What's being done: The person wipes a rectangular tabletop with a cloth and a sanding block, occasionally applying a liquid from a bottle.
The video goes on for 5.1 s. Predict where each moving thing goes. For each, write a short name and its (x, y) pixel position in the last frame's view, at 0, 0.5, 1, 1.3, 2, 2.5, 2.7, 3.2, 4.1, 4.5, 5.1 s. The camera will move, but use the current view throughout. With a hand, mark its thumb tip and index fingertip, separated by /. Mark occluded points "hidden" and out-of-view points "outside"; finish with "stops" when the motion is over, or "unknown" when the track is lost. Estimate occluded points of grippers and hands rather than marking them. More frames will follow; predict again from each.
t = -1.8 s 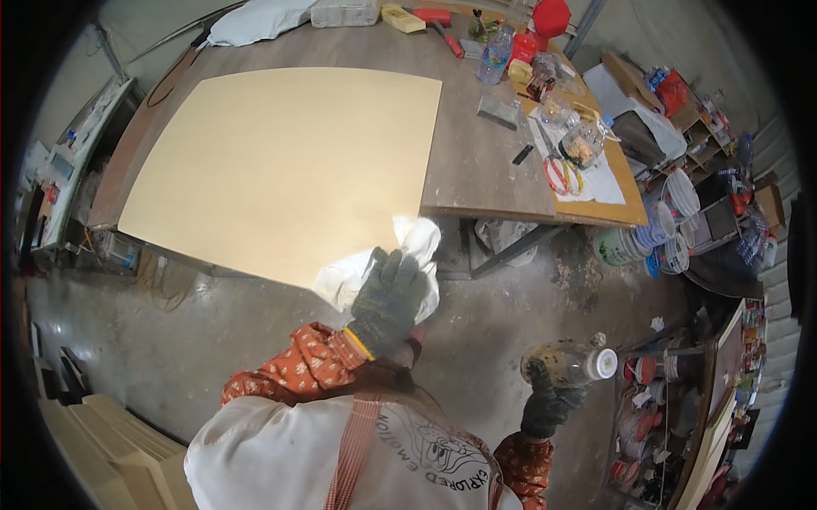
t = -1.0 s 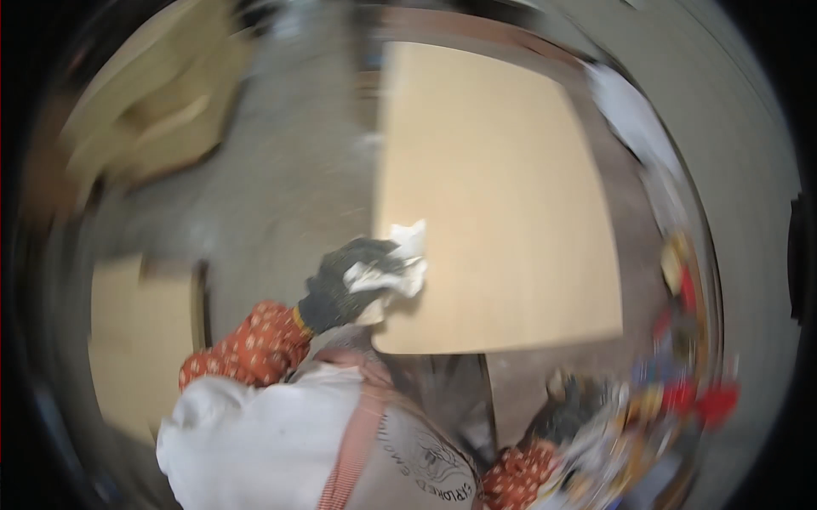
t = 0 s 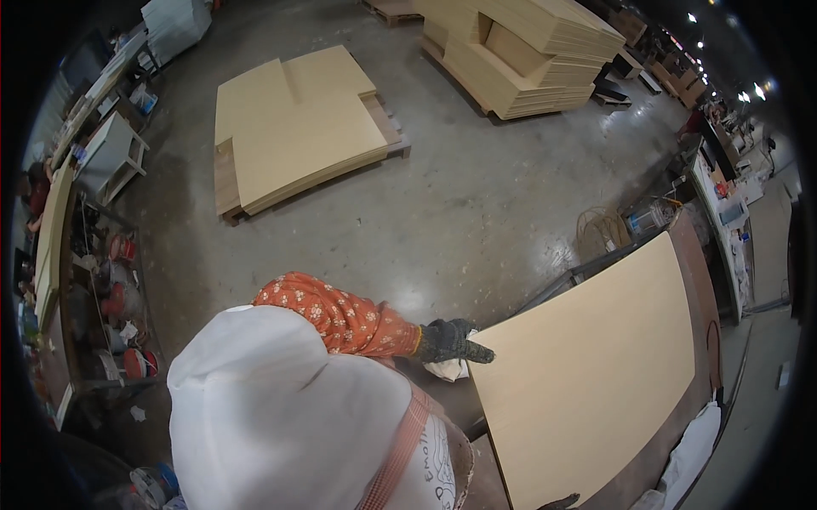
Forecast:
white wiping cloth: (449, 367) (468, 283) (516, 237) (489, 229) (475, 224) (527, 260) (518, 273) (566, 228) (559, 234) (532, 317) (531, 314)
small clear bottle with white cap: hidden hidden hidden outside outside (551, 329) (536, 289) (579, 300) (554, 453) (545, 473) outside
left hand: (490, 356)/(484, 351) (508, 285)/(509, 286) (541, 237)/(545, 244) (509, 211)/(514, 221) (488, 224)/(500, 217) (534, 266)/(545, 269) (514, 277)/(523, 276) (567, 240)/(573, 232) (559, 234)/(565, 232) (520, 294)/(545, 315) (505, 322)/(530, 336)
right hand: (571, 509)/(581, 506) (530, 504)/outside (483, 484)/(489, 487) outside outside (522, 357)/(571, 344) (512, 324)/(551, 298) (538, 313)/(581, 333) (541, 476)/(554, 475) (510, 491)/(539, 495) outside

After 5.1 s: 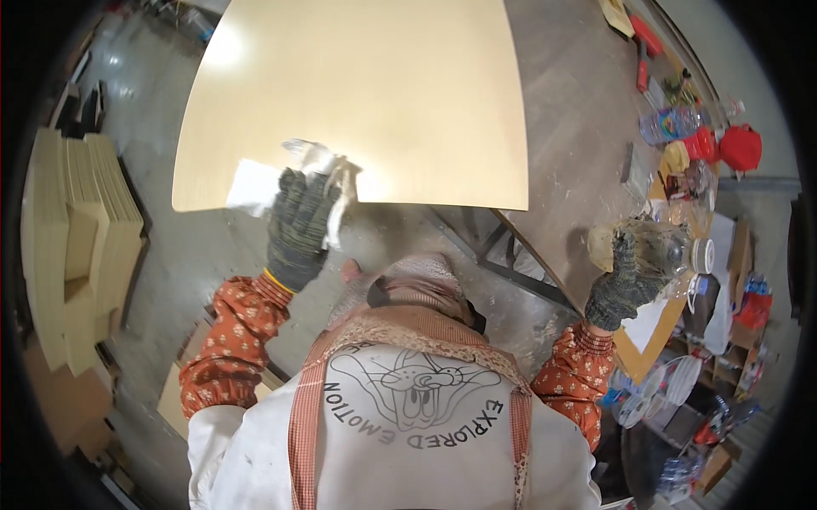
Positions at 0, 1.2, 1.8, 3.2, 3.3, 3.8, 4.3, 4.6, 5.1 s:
white wiping cloth: (300, 189) (484, 184) (222, 124) (184, 87) (206, 82) (195, 86) (221, 115) (251, 171) (199, 248)
small clear bottle with white cap: (648, 250) (641, 206) (561, 95) (274, 64) (288, 53) (562, 85) (555, 102) (468, 94) (387, 179)
left hand: (325, 216)/(331, 183) (490, 220)/(513, 199) (258, 145)/(245, 105) (196, 102)/(189, 91) (224, 98)/(211, 80) (224, 82)/(213, 62) (265, 94)/(250, 95) (308, 167)/(292, 144) (183, 244)/(186, 231)
right hand: (625, 242)/(648, 226) (626, 211)/(636, 193) (517, 110)/(564, 90) (323, 75)/(297, 39) (330, 84)/(312, 32) (548, 97)/(572, 78) (527, 130)/(568, 77) (454, 128)/(477, 53) (434, 185)/(399, 139)

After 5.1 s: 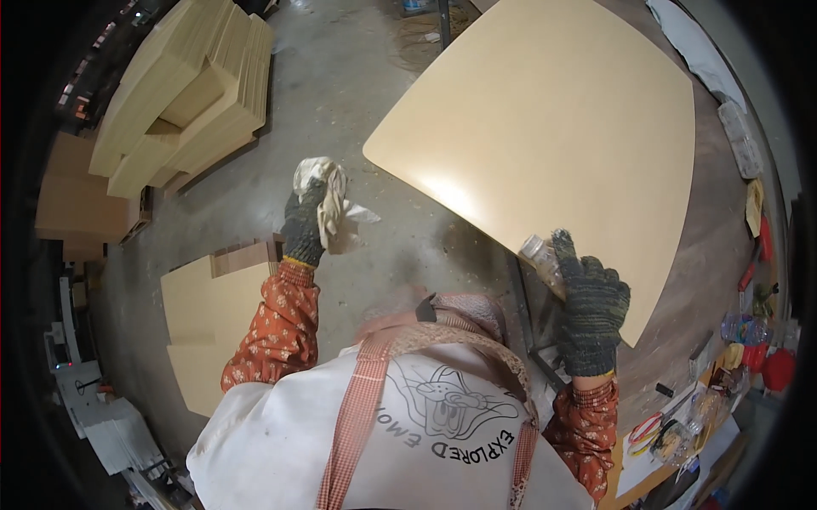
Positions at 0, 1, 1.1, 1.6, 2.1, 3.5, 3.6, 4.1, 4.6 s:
white wiping cloth: (325, 198) (303, 211) (306, 187) (405, 158) (462, 199) (598, 274) (632, 269) (581, 253) (459, 186)
small clear bottle with white cap: (545, 264) (381, 162) (390, 162) (578, 295) (602, 268) (720, 306) stops
left hand: (314, 184)/(322, 174) (310, 217)/(300, 195) (309, 192)/(305, 177) (421, 200)/(425, 163) (472, 248)/(484, 207) (564, 255)/(558, 209) (588, 296)/(598, 238) (414, 122)/(415, 122) (429, 135)/(444, 138)
right hand: (566, 287)/(567, 237) (409, 163)/(401, 141) (422, 161)/(410, 142) (599, 320)/(597, 279) (596, 286)/(624, 235) (588, 317)/(603, 279) (623, 295)/(631, 279) (549, 289)/(571, 260) (454, 232)/(447, 211)

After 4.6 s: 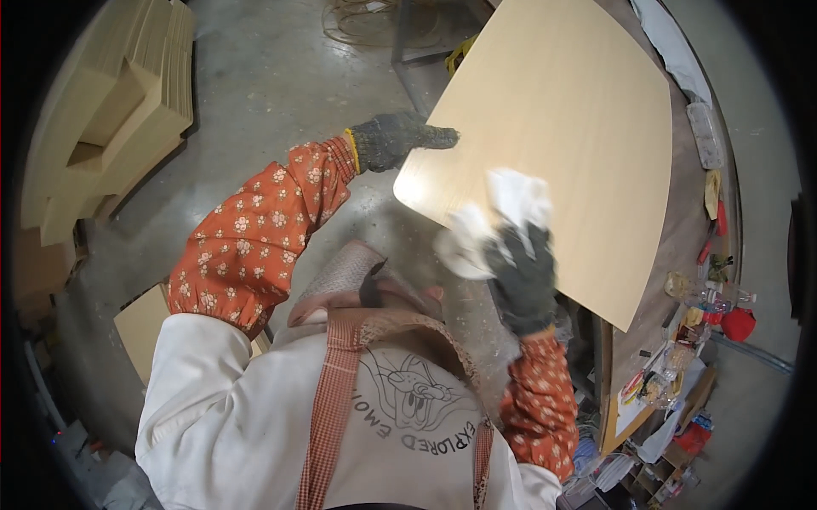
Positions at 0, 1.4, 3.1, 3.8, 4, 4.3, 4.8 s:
light wood tabletop panel: (562, 153) (574, 153) (543, 109) (546, 98) (548, 98) (545, 98) (536, 92)
white wiping cloth: (500, 219) (615, 297) (678, 345) stops
left hand: (439, 144)/(451, 145) (420, 115)/(419, 117) (390, 106)/(385, 71) (324, 156)/(326, 147) (293, 155)/(303, 146) (258, 155)/(275, 142) (301, 11)/(316, 15)
right hand: (491, 262)/(485, 243) (590, 299)/(615, 288) (511, 265)/(550, 270) (630, 192)/(647, 188) (651, 190)/(664, 193) (662, 181)/(670, 184) (634, 257)/(644, 267)

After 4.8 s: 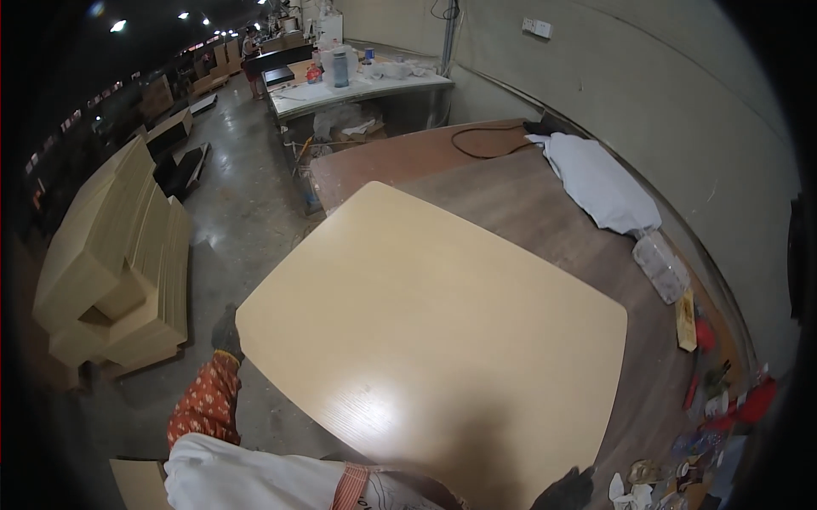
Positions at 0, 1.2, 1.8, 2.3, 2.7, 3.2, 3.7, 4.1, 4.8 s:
light wood tabletop panel: (447, 344) (484, 373) (481, 375) (481, 375) (481, 372) (490, 366) (493, 418) (539, 435) (521, 454)
small clear bottle with white cap: (654, 474) (667, 464) (676, 479) stops
left hand: (233, 305)/(246, 306) (342, 387)/(338, 383) (315, 369)/(313, 343) (321, 369)/(322, 351) (346, 377)/(336, 366) (342, 371)/(325, 351) (298, 359)/(274, 348) (291, 410)/(281, 402) (291, 424)/(292, 409)
right hand: (581, 463)/(597, 466) (641, 473)/(643, 483) outside (657, 500)/(670, 491) outside/(670, 501) outside/(579, 505) outside outside (629, 509)/(644, 493)

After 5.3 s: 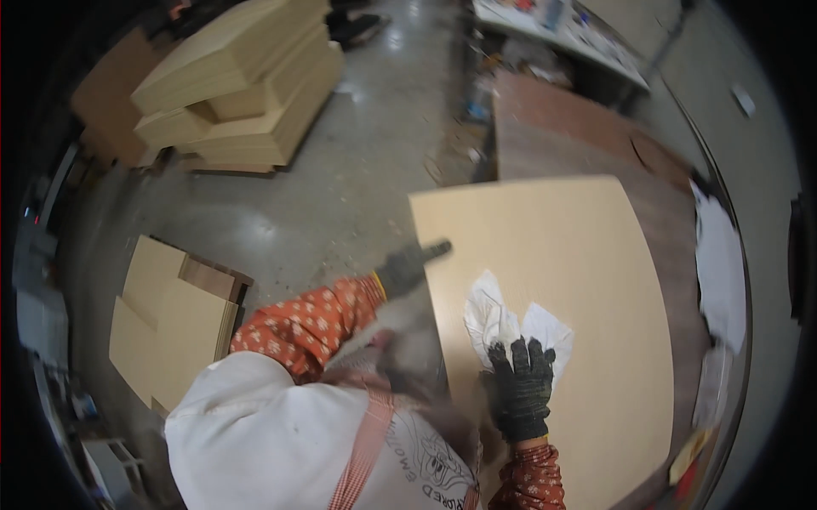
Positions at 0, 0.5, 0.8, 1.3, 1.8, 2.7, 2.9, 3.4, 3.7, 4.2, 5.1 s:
white wiping cloth: (514, 331) (501, 208) (465, 224) (437, 212) (390, 183) (531, 248) (592, 317) (597, 321) (601, 323) (606, 327) (415, 212)
left hand: (444, 262)/(447, 239) (478, 309)/(480, 301) (486, 311)/(489, 305) (479, 326)/(482, 322) (477, 306)/(479, 303) (507, 298)/(509, 297) (483, 317)/(484, 318) (402, 354)/(401, 352) (403, 360)/(405, 358) (443, 348)/(446, 347) (497, 343)/(522, 343)
right hand: (487, 374)/(498, 348) (491, 249)/(496, 225) (458, 291)/(460, 259) (431, 267)/(423, 245) (429, 232)/(410, 213) (549, 283)/(567, 272) (586, 361)/(614, 355) (573, 356)/(598, 348) (573, 354)/(596, 345) (571, 366)/(593, 356) (440, 241)/(434, 228)

